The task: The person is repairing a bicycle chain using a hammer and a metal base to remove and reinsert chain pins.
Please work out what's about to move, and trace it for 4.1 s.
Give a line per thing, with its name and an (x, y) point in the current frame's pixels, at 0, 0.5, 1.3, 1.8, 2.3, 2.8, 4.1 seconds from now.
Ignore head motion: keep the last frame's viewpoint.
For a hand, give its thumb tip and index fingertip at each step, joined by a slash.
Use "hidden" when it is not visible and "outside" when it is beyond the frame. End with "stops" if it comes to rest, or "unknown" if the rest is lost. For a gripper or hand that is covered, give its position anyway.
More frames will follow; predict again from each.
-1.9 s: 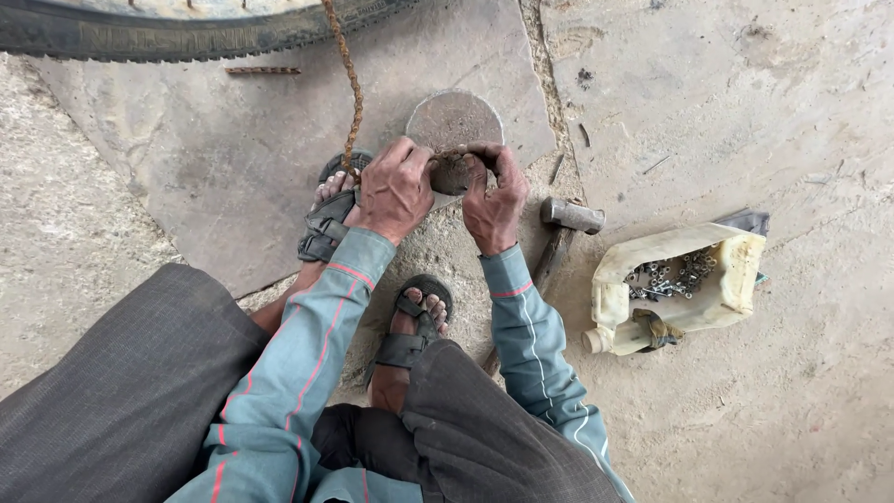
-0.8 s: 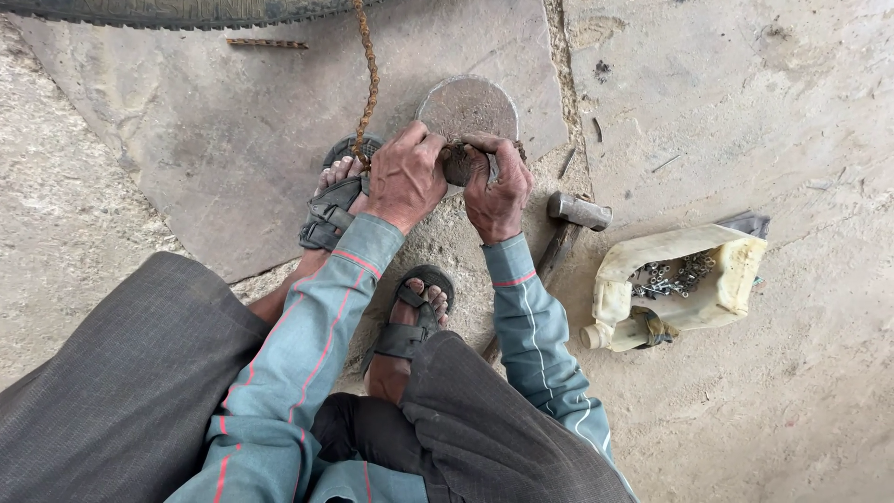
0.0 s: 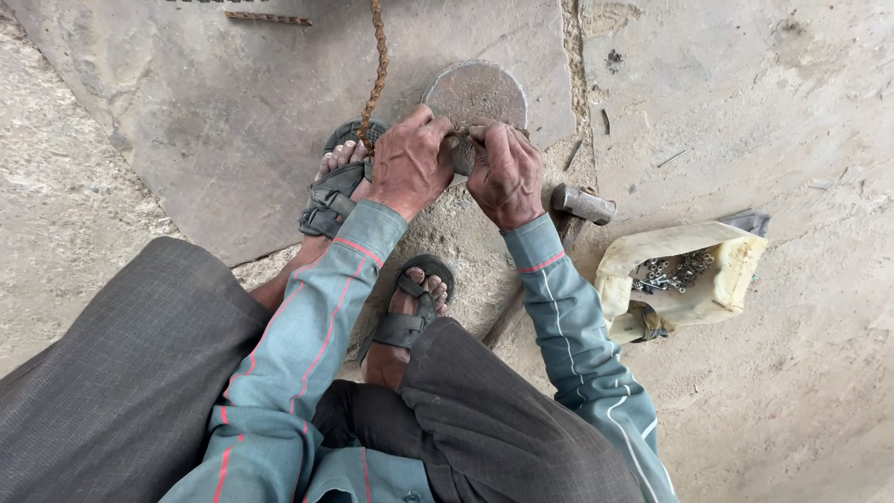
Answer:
hammer with wooden handle: (564, 238) (564, 238) (568, 257) (497, 218) (503, 222) (497, 212) (544, 225)
left hand: (450, 144)/(446, 136) (470, 137)/(469, 131) (472, 139)/(466, 138) (465, 141)/(462, 139) (471, 144)/(464, 141) (474, 143)/(467, 140) (459, 139)/(457, 137)
right hand: (482, 140)/(477, 133) (479, 143)/(476, 135) (548, 260)/(556, 264) (492, 240)/(497, 239) (494, 241)/(497, 233) (497, 239)/(503, 230) (465, 143)/(469, 131)

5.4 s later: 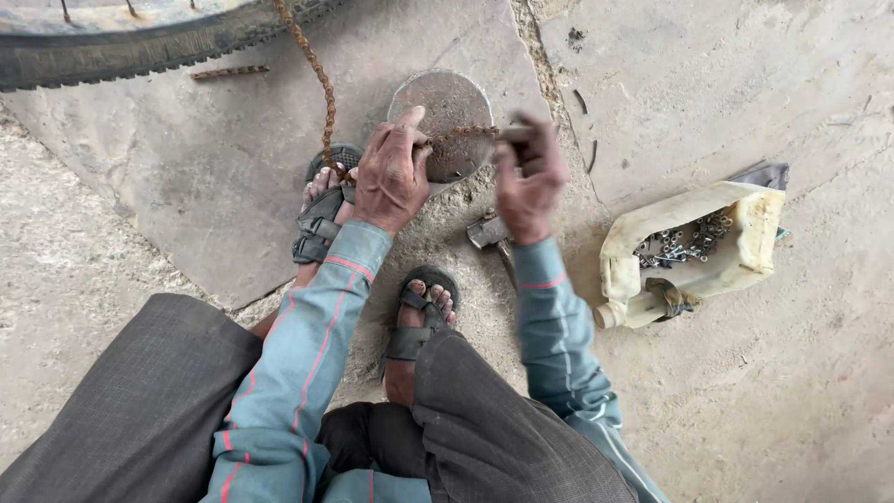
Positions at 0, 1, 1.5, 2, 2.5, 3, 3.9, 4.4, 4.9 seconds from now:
hammer with wooden handle: (500, 246) (500, 246) (500, 246) (500, 246) (500, 246) (503, 259) (449, 216) (463, 228) (459, 218)
long rusty bicycle chain: (330, 123) (328, 131) (330, 136) (328, 139) (328, 141) (331, 138) (334, 131) (335, 134) (337, 125)
small metal pin punch: (511, 133) hidden hidden hidden hidden (427, 160) hidden hidden hidden
left hand: (423, 150)/(419, 108) (419, 149)/(416, 113) (418, 150)/(415, 111) (421, 148)/(414, 109) (437, 150)/(428, 148) stops
right hand: (510, 137)/(515, 124) (449, 150)/(448, 146) (452, 150)/(447, 147) (451, 152)/(447, 151) (458, 158)/(460, 145) (501, 268)/(526, 261) (475, 230)/(484, 216) (479, 243)/(487, 226) (483, 237)/(490, 219)

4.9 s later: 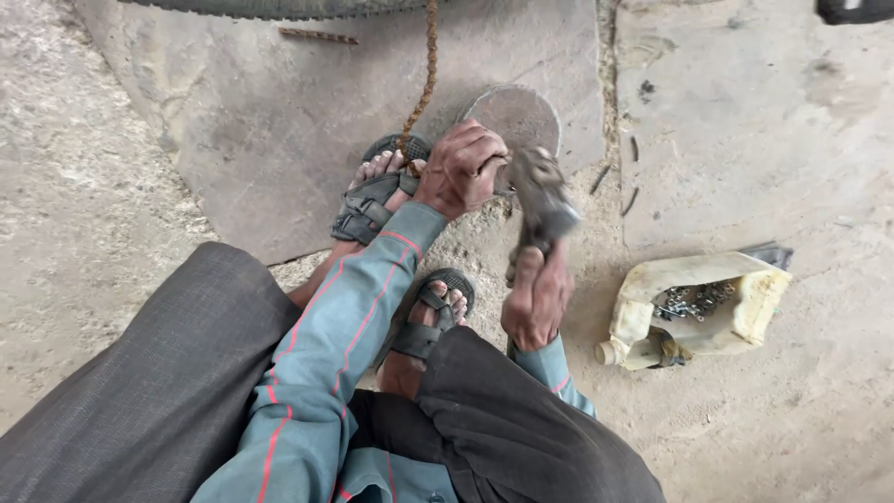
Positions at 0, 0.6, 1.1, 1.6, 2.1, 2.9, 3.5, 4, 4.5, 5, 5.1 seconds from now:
hammer with wooden handle: (538, 226) (536, 228) (528, 226) (524, 257) (530, 281) (541, 325) stops
long rusty bicycle chain: (418, 109) (424, 113) (418, 114) (413, 113) (403, 124) (423, 116) (418, 143) (421, 135) (372, 103) (356, 42) (369, 35)
short curved piece of rusty chain: hidden hidden hidden hidden hidden hidden hidden hidden (520, 210) (383, 74) (383, 74)
small metal pin punch: hidden hidden hidden (492, 159) (495, 206) (580, 210) stops
left hand: (498, 157)/(499, 156) (497, 164)/(497, 159) (496, 163)/(496, 160) (495, 164)/(494, 162) (501, 211)/(502, 204) (482, 179)/(492, 162) (490, 235)/(491, 224) (478, 256)/(478, 243) (438, 224)/(434, 211) (395, 214)/(393, 198) (403, 219)/(402, 201)
right hand: (535, 250)/(536, 234) (529, 251)/(535, 236) (523, 248)/(532, 229) (519, 279)/(527, 274) (515, 227)/(526, 212) (521, 175)/(519, 155) (512, 245)/(513, 232) (511, 263)/(521, 257) (526, 217)/(515, 214) (541, 204)/(565, 179) (544, 240)/(572, 225)

